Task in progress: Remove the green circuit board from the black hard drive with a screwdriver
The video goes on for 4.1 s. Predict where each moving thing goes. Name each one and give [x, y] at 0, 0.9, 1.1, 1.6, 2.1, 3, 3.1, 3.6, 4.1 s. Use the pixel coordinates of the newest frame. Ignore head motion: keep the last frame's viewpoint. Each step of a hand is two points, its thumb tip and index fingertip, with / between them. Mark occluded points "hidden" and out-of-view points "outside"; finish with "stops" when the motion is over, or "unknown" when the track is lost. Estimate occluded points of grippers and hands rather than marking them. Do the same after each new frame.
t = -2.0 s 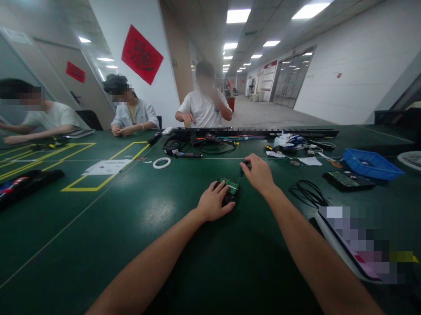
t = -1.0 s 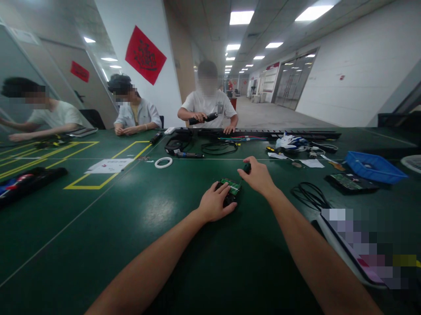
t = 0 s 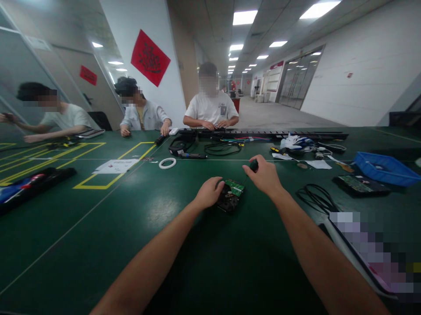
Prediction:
screwdriver with dark green handle: [252, 168] [249, 169] [242, 175] [240, 175] [240, 175] [240, 185] [240, 186] [238, 190] [238, 191]
left hand: [223, 183]/[223, 179] [217, 176]/[219, 177] [224, 173]/[225, 176] [231, 169]/[230, 175] [232, 170]/[232, 176] [218, 184]/[219, 186] [218, 185]/[219, 188] stops
right hand: [246, 166]/[249, 162] [246, 170]/[243, 168] [237, 176]/[235, 175] [232, 173]/[231, 173] [234, 174]/[233, 174] [238, 187]/[238, 187] [237, 189]/[237, 188] [237, 192]/[236, 192] [236, 192]/[236, 193]

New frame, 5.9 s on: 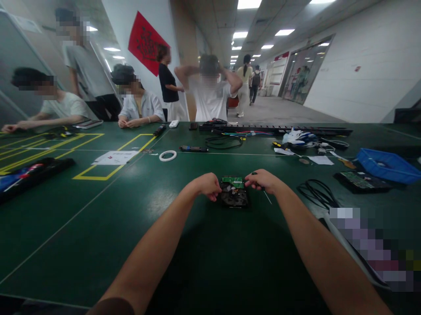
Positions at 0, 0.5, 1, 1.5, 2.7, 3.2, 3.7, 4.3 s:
screwdriver with dark green handle: [262, 187] [258, 188] [261, 185] [253, 166] [255, 168] [258, 169] [258, 201] [257, 176]
left hand: [219, 189]/[218, 193] [220, 171]/[219, 169] [220, 172]/[219, 175] [222, 183]/[217, 187] [225, 190]/[229, 185] stops
right hand: [246, 179]/[246, 180] [242, 181]/[241, 177] [246, 178]/[243, 174] [247, 168]/[248, 162] [252, 170]/[252, 165] [255, 172]/[256, 167] [250, 194]/[253, 196] [253, 174]/[253, 171]

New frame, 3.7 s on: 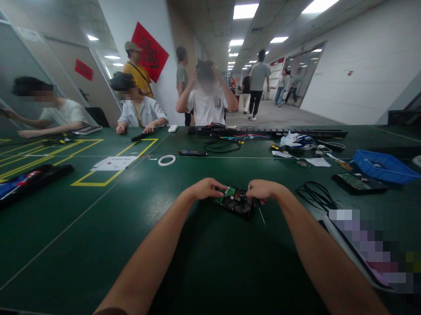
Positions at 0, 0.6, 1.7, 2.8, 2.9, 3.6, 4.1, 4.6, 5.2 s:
screwdriver with dark green handle: [257, 204] [255, 179] [246, 171] [242, 172] [244, 172] [242, 171] [241, 174] [238, 176] [238, 176]
right hand: [249, 198]/[252, 200] [251, 178]/[251, 174] [245, 172]/[244, 165] [240, 172]/[240, 167] [240, 173]/[240, 167] [237, 171]/[238, 163] [241, 167]/[238, 165] [240, 166]/[235, 168] [240, 165]/[234, 169]

